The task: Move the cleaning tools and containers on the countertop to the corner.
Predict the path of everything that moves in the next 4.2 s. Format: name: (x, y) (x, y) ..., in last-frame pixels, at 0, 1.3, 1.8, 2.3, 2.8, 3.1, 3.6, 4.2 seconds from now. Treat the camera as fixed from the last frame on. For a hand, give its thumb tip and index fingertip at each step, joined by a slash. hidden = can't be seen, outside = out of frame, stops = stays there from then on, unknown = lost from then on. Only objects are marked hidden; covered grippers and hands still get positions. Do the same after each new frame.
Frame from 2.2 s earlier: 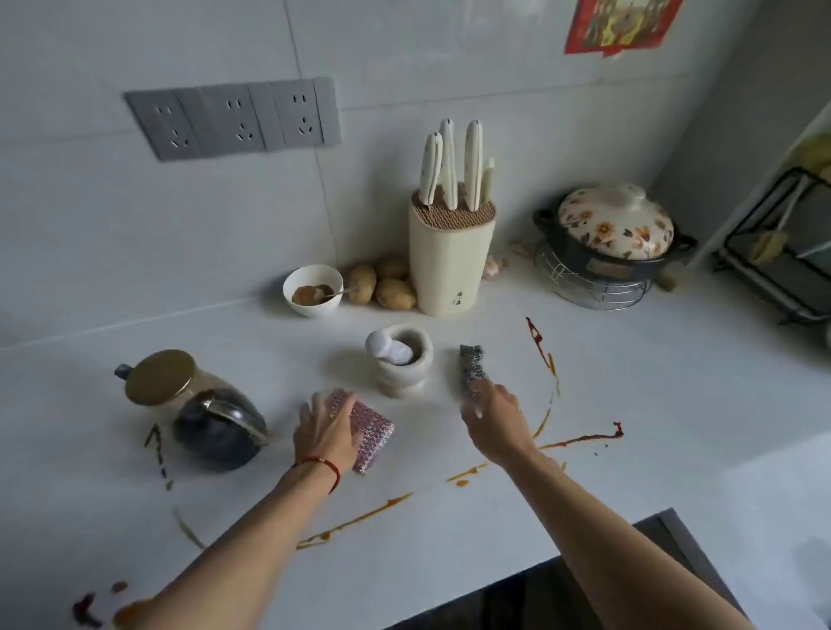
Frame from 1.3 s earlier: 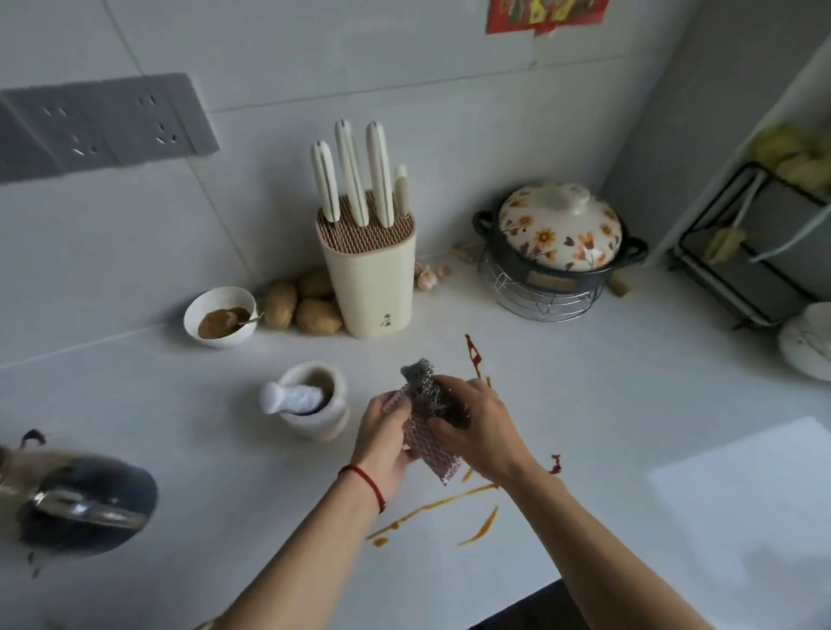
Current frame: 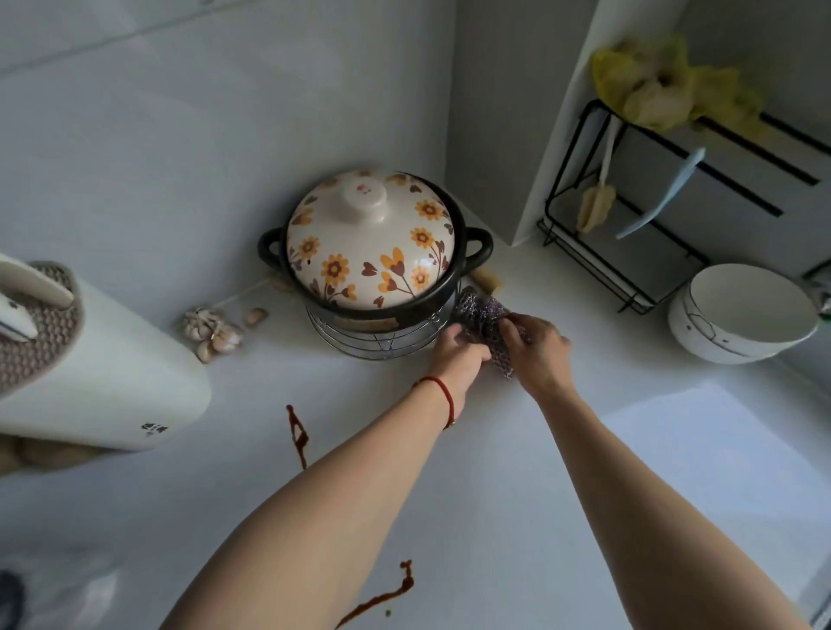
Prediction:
purple patterned scouring pad: (493, 340) (513, 339) stops
white marble mortar with pestle: (52, 591) (52, 591) (60, 586) (254, 471) (424, 385) (444, 368) (462, 351) (462, 351)
left hand: (489, 356)/(478, 329) outside outside (187, 519)/(193, 485) (400, 410)/(392, 380) (423, 393)/(414, 360) (419, 411)/(417, 371) outside
right hand: (504, 321)/(502, 321) outside/(48, 567) (29, 629)/(54, 599) (250, 498)/(261, 486) (451, 407)/(437, 395) (472, 383)/(459, 370) (482, 397)/(478, 398) outside

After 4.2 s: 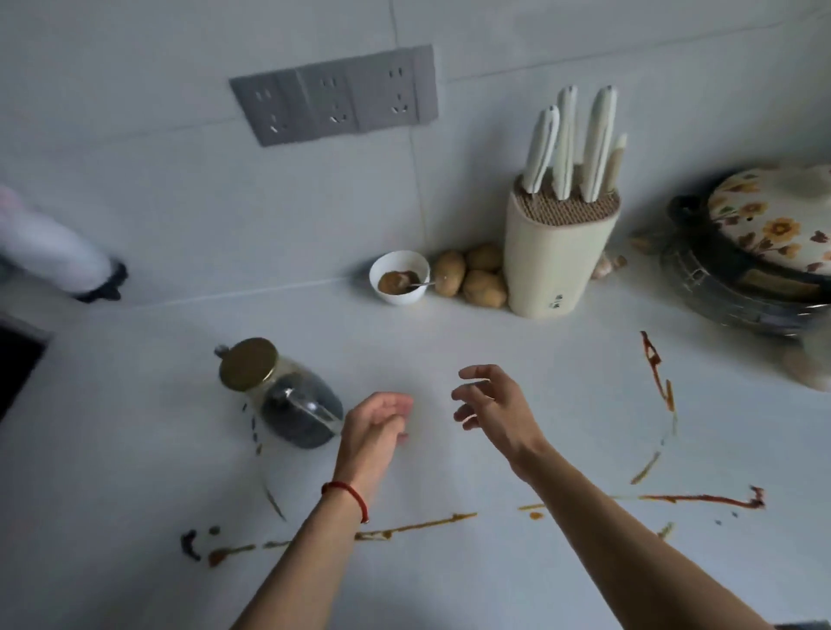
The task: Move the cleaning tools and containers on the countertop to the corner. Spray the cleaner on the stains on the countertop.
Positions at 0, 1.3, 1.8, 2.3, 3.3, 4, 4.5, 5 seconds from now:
glass sauce jug with gold lid: (284, 395) (595, 340) (671, 258) (666, 239) (659, 232) stops
left hand: (395, 426)/(412, 410) (652, 365)/(590, 307) (705, 276)/(668, 234) (697, 256)/(662, 222) (638, 287)/(621, 274) (606, 450)/(610, 439) outside unknown
right hand: (466, 395)/(461, 382) (652, 328)/(671, 360) (725, 247)/(710, 282) (713, 243)/(696, 260) (706, 292)/(699, 276) (646, 497)/(629, 472) outside unknown

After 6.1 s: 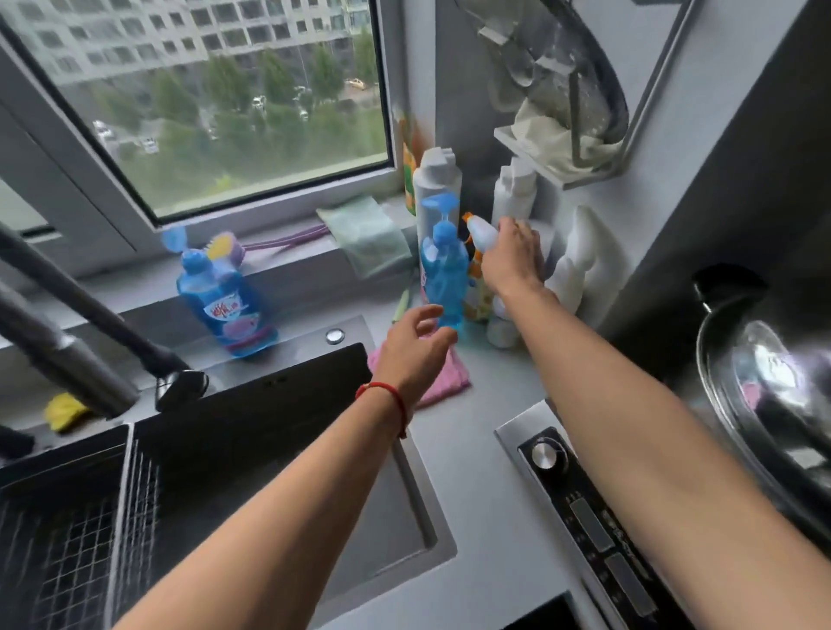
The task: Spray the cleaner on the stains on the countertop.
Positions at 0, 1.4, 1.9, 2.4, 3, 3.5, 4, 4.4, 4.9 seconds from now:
left hand: (454, 336)/(447, 309) outside unknown
right hand: (498, 248)/(501, 230) outside unknown

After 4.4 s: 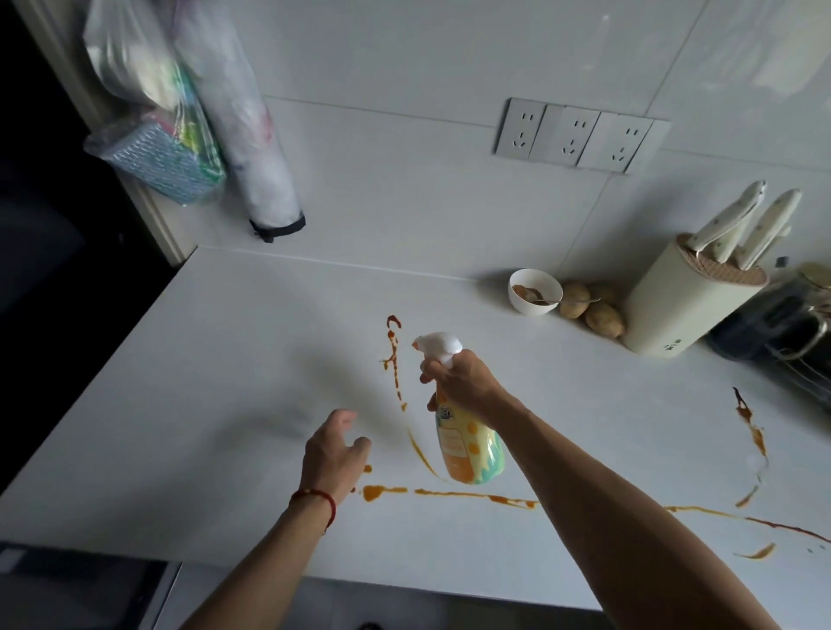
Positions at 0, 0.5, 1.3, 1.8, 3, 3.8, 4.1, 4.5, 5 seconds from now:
yellow spray cleaner bottle: (464, 421) (469, 511) outside outside (675, 533) (704, 563) (704, 587) outside outside
left hand: (360, 443)/(354, 416) (348, 472)/(335, 442) (563, 568)/(556, 522) (677, 569)/(673, 524) (546, 448)/(541, 417) (539, 446)/(541, 418) (545, 454)/(547, 426) (586, 488)/(591, 460) outside
right hand: (428, 365)/(429, 374) (415, 452)/(402, 449) (680, 561)/(681, 575) outside (627, 454)/(627, 468) (659, 477)/(663, 490) (659, 491)/(665, 504) (724, 523)/(729, 535) outside

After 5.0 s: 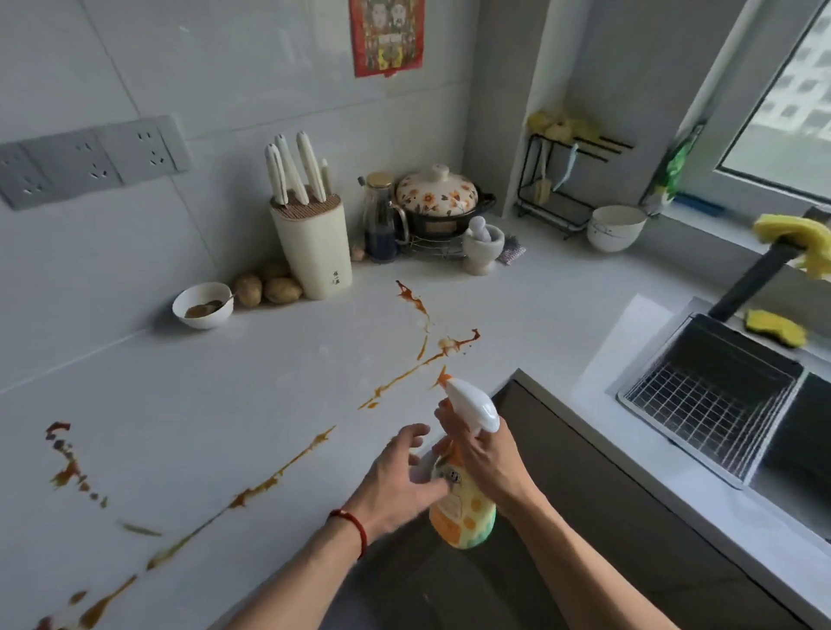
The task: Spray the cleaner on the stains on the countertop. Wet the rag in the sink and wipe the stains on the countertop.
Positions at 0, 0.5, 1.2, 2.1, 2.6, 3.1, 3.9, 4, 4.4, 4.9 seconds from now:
yellow spray cleaner bottle: (465, 478) (729, 522) outside (623, 335) (632, 320) (627, 328) stops
left hand: (453, 478)/(433, 430) (767, 573)/(704, 478) outside (665, 350)/(617, 318) (660, 343)/(629, 315) (717, 363)/(721, 374) outside outside outside outside
right hand: (444, 408)/(446, 407) (750, 456)/(747, 449) outside (698, 394)/(685, 383) (711, 404)/(694, 406) (758, 401)/(724, 412) outside outside outside outside

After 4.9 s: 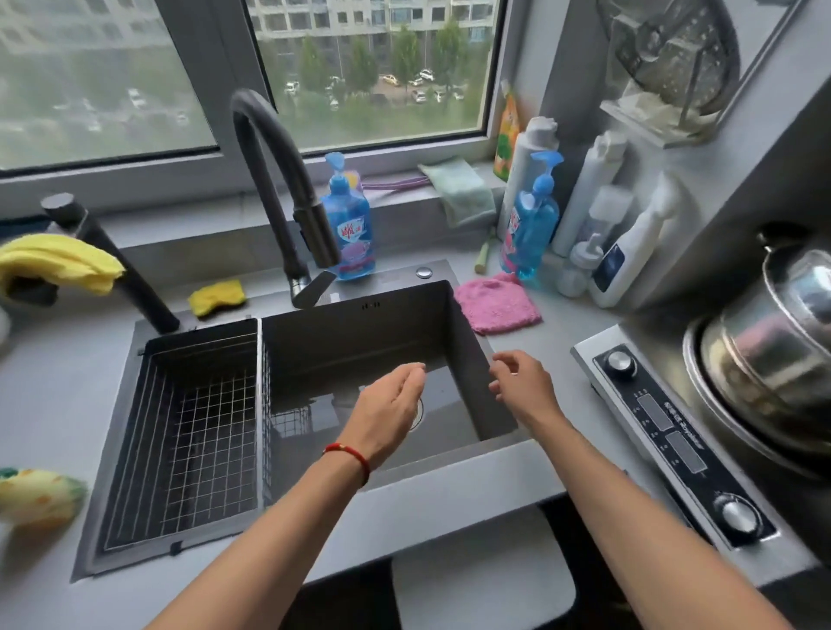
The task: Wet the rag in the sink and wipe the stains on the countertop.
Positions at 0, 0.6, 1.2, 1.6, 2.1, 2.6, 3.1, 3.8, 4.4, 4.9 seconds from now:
pink rag: (496, 304) (491, 304) (370, 360) (355, 364) (390, 383) (380, 389) (382, 390) (385, 401) (373, 395) (389, 393)
metal faucet lever: (313, 290) (313, 290) (313, 290) (332, 289) hidden hidden hidden hidden (333, 278) (332, 273)
left hand: (417, 368)/(424, 367) (462, 364)/(457, 348) (363, 347)/(351, 336) (352, 363)/(350, 356) (380, 385)/(389, 361) (363, 362)/(370, 362) (365, 365)/(376, 367) (378, 375)/(378, 379) (351, 379)/(361, 384) (377, 377)/(373, 375)
right hand: (499, 363)/(493, 358) (512, 315)/(518, 316) (371, 322)/(363, 323) (330, 293)/(318, 279) (392, 373)/(387, 382) (392, 378)/(377, 384) (377, 362)/(376, 360) (372, 359)/(373, 380) (340, 278)/(329, 275) (397, 379)/(386, 387)

